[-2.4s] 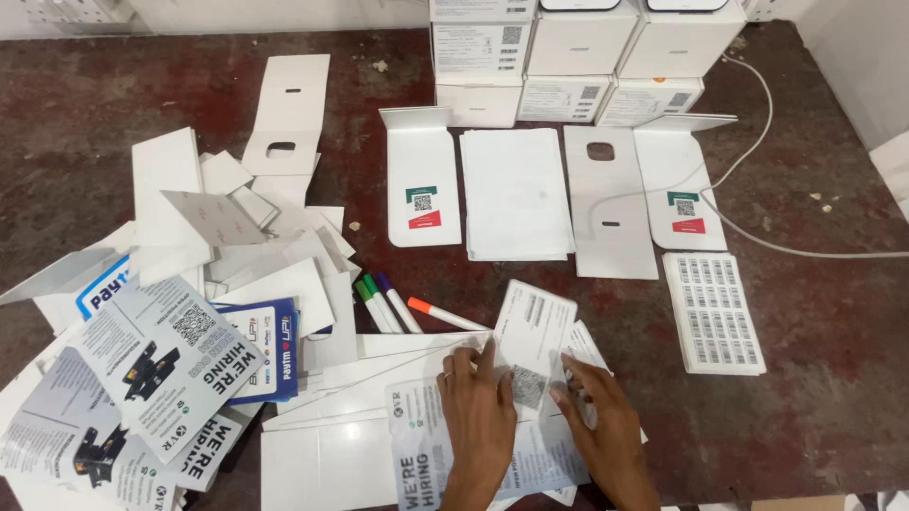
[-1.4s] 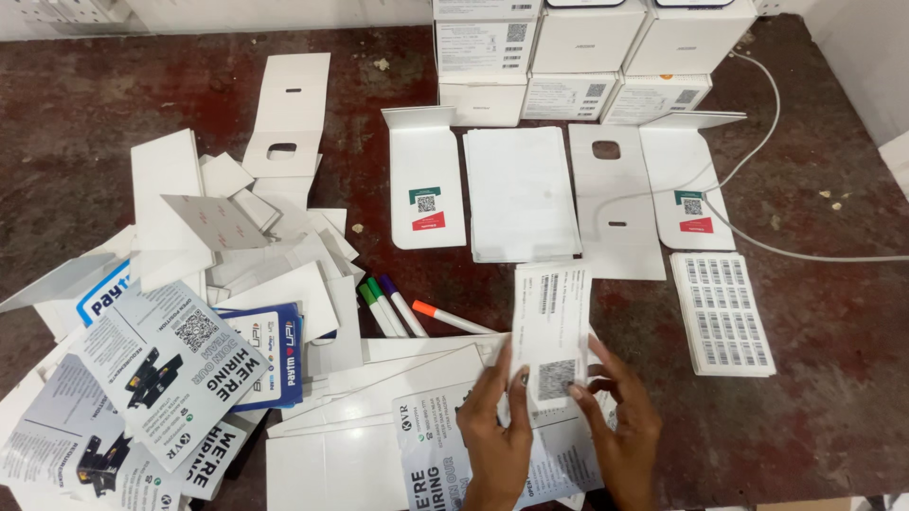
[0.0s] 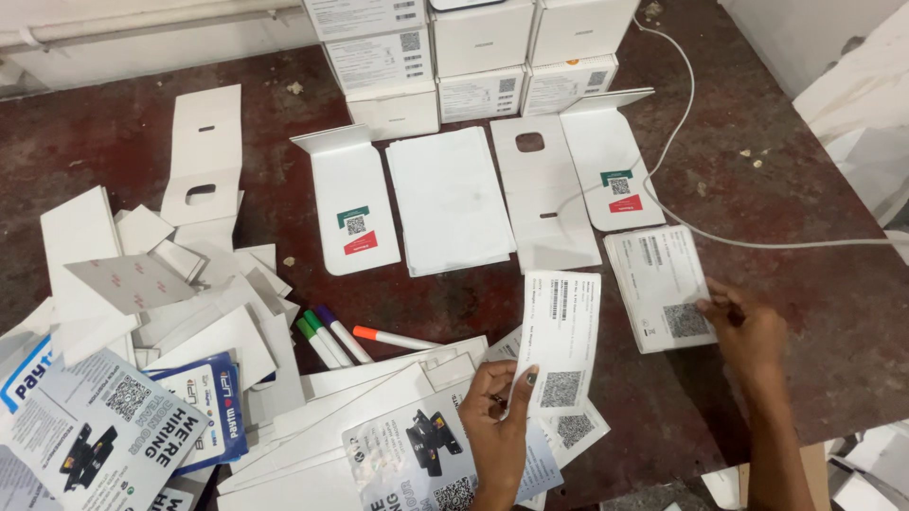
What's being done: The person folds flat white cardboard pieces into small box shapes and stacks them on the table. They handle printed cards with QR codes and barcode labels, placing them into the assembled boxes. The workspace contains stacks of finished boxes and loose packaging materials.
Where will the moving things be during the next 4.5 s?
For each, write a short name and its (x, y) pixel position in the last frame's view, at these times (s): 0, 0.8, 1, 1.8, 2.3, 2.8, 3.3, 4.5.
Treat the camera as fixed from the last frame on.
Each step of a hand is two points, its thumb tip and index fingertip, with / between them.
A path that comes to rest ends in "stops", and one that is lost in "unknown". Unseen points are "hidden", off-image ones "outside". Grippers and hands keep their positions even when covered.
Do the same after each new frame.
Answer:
QR and barcode label card: (560, 341) (715, 308) (694, 287) (652, 288) (648, 302) stops
bunch of colored markers: (348, 339) (348, 339) (348, 339) (348, 339) (348, 339) (348, 339) (324, 346) (306, 340)
left hand: (531, 373)/(529, 375) (656, 369)/(632, 326) (658, 373)/(635, 322) (661, 370)/(633, 326) (442, 424)/(437, 391) (379, 426)/(346, 394) (385, 424)/(348, 392) (386, 421)/(347, 392)
right hand: (699, 302)/(709, 277) (734, 356)/(750, 343) (710, 337)/(707, 314) (661, 368)/(651, 324) (564, 355)/(551, 330) (424, 364)/(404, 344) (309, 367)/(321, 315) (326, 369)/(300, 297)

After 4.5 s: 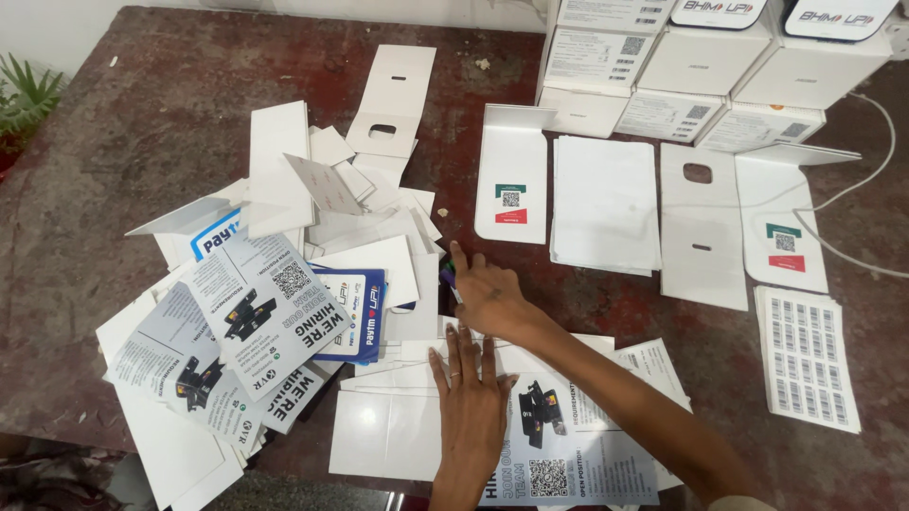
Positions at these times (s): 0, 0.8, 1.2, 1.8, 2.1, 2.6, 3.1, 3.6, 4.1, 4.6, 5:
bunch of colored markers: (450, 281) (465, 321) (433, 329) (458, 311) (458, 307) (464, 311) stops
We're Hiring flyer: (264, 305) (264, 305) (264, 305) (264, 305) (253, 305) (266, 302) (355, 290) (541, 289) (605, 200) (606, 203) (600, 210)
left hand: (512, 377)/(482, 338) (505, 374)/(457, 325) (445, 356)/(444, 325) (356, 351)/(343, 318) (326, 341)/(310, 314) (332, 329)/(320, 302) (369, 354)/(383, 339) (476, 309)/(438, 258) (580, 330)/(566, 266) (579, 329)/(564, 263) (355, 343)/(290, 311)
right hand: (463, 312)/(460, 241) (450, 328)/(440, 258) (445, 335)/(444, 273) (464, 345)/(461, 291) (468, 349)/(463, 296) (474, 363)/(467, 304) (496, 351)/(488, 285) (606, 289)/(607, 272) (645, 226)/(660, 193) (642, 235)/(655, 195) (582, 271)/(581, 234)

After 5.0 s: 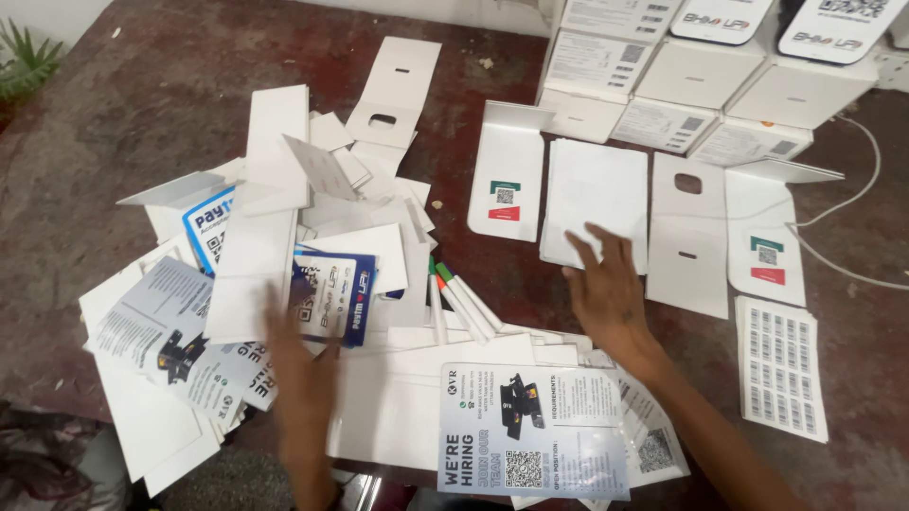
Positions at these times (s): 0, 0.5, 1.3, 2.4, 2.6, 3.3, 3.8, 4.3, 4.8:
We're Hiring flyer: (170, 341) (163, 353) (172, 291) (571, 288) (606, 241) (600, 202) stops
We're Hiring flyer: (531, 430) (531, 430) (531, 430) (531, 430) (531, 430) (531, 430) (531, 430) (541, 432) (622, 242)
left hand: (343, 330)/(279, 294) (162, 419)/(122, 440) (183, 354)/(178, 350) (511, 287)/(529, 272) (543, 276)/(544, 240) (564, 296)/(548, 249) stops
right hand: (569, 272)/(571, 237) (526, 313)/(523, 275) (530, 325)/(528, 287) (609, 277)/(635, 236) (642, 227)/(664, 191) (637, 190)/(654, 161) (588, 261)/(593, 227) (572, 400)/(565, 343) (706, 259)/(712, 250)

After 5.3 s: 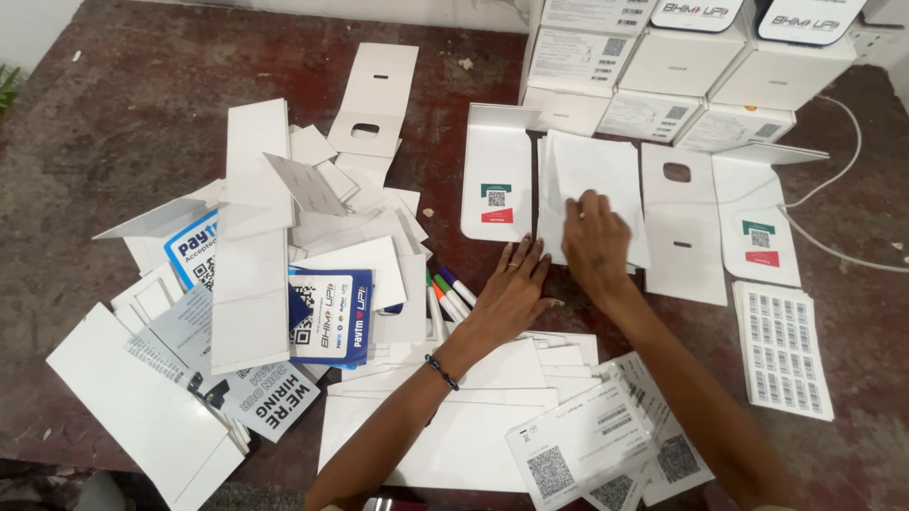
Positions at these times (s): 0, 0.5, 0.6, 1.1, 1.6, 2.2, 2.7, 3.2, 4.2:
QR and barcode label card: (579, 443) (579, 443) (579, 443) (579, 443) (609, 415) (823, 346) (818, 335) (849, 326) (849, 326)
QR and barcode label card: (615, 487) (615, 487) (615, 487) (615, 487) (615, 487) (615, 487) (615, 487) (615, 487) (786, 356)
QR and barcode label card: (663, 426) (663, 426) (663, 426) (663, 426) (663, 426) (663, 426) (663, 426) (663, 426) (758, 404)
left hand: (558, 302)/(544, 255) (558, 303)/(542, 258) (558, 303)/(542, 258) (557, 300)/(543, 257) (554, 288)/(542, 258) (736, 433)/(737, 364) (745, 447)/(752, 383) (634, 414)/(653, 364) (692, 436)/(709, 352)
right hand: (584, 218)/(579, 207) (554, 227)/(553, 219) (545, 224)/(549, 219) (582, 356)/(580, 320) (636, 417)/(629, 365) (814, 392)/(807, 386) (790, 383)/(788, 368) (688, 432)/(711, 379) (878, 384)/(878, 381)

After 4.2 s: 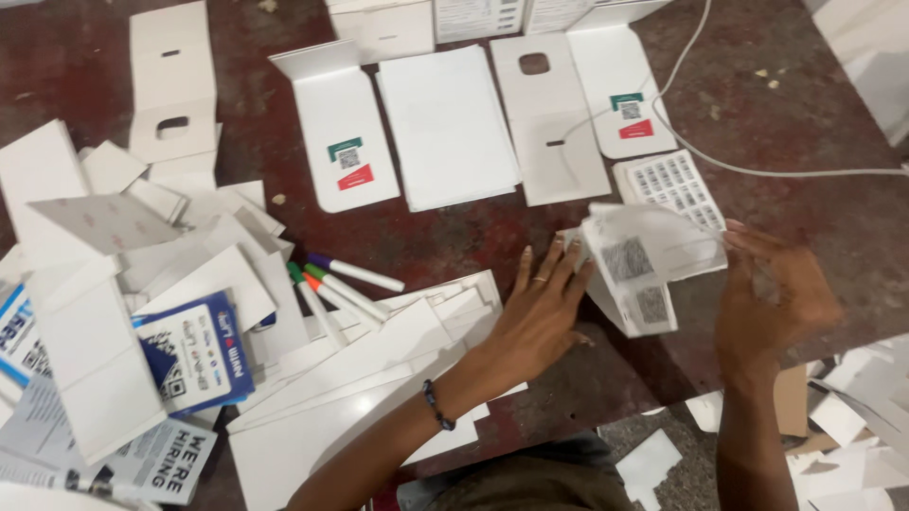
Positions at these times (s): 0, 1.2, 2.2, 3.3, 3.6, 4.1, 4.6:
QR and barcode label card: (650, 244) (746, 275) (710, 213) (677, 215) (674, 212) (660, 212) (660, 212)
QR and barcode label card: (636, 298) (507, 303) (507, 303) (507, 303) (507, 303) (507, 306) (555, 310)
left hand: (590, 345)/(588, 258) (612, 310)/(583, 228) (645, 308)/(644, 252) (662, 325)/(651, 260) (653, 331)/(643, 265) (475, 346)/(431, 312) (477, 328)/(474, 316)
right hand: (737, 246)/(734, 244) (799, 283)/(799, 294) (769, 261)/(744, 227) (695, 285)/(710, 244) (698, 277)/(714, 240) (551, 310)/(550, 266) (595, 304)/(584, 283)

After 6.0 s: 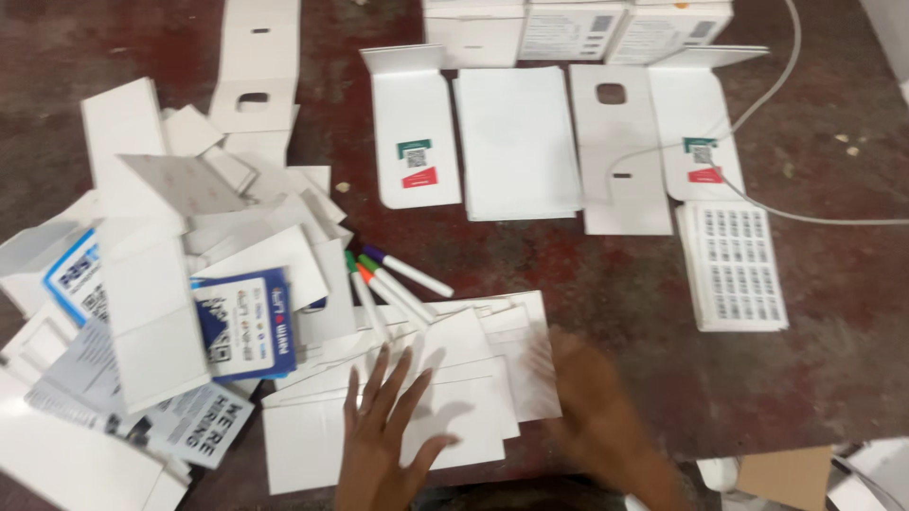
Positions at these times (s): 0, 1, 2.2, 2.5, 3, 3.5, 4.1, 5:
plain white cardboard strip: (391, 372) (487, 356) (659, 321) (656, 360) (653, 354) (652, 344) (669, 353) (669, 353)
white cardboard strip with pink writing: hidden (409, 397) (409, 397) (409, 397) (409, 397) (409, 397) (409, 397) (442, 390)
left hand: (453, 438)/(424, 371) (443, 418)/(404, 343) (652, 432)/(609, 349) (647, 478)/(621, 388) (642, 470)/(625, 396) (647, 464)/(628, 391) (479, 437)/(460, 347) (487, 444)/(472, 349)
right hand: (547, 407)/(546, 346) (542, 412)/(569, 343) (709, 389)/(725, 354) (660, 446)/(706, 400) (647, 455)/(668, 393) (649, 439)/(667, 376) (499, 432)/(494, 348) (523, 444)/(508, 377)

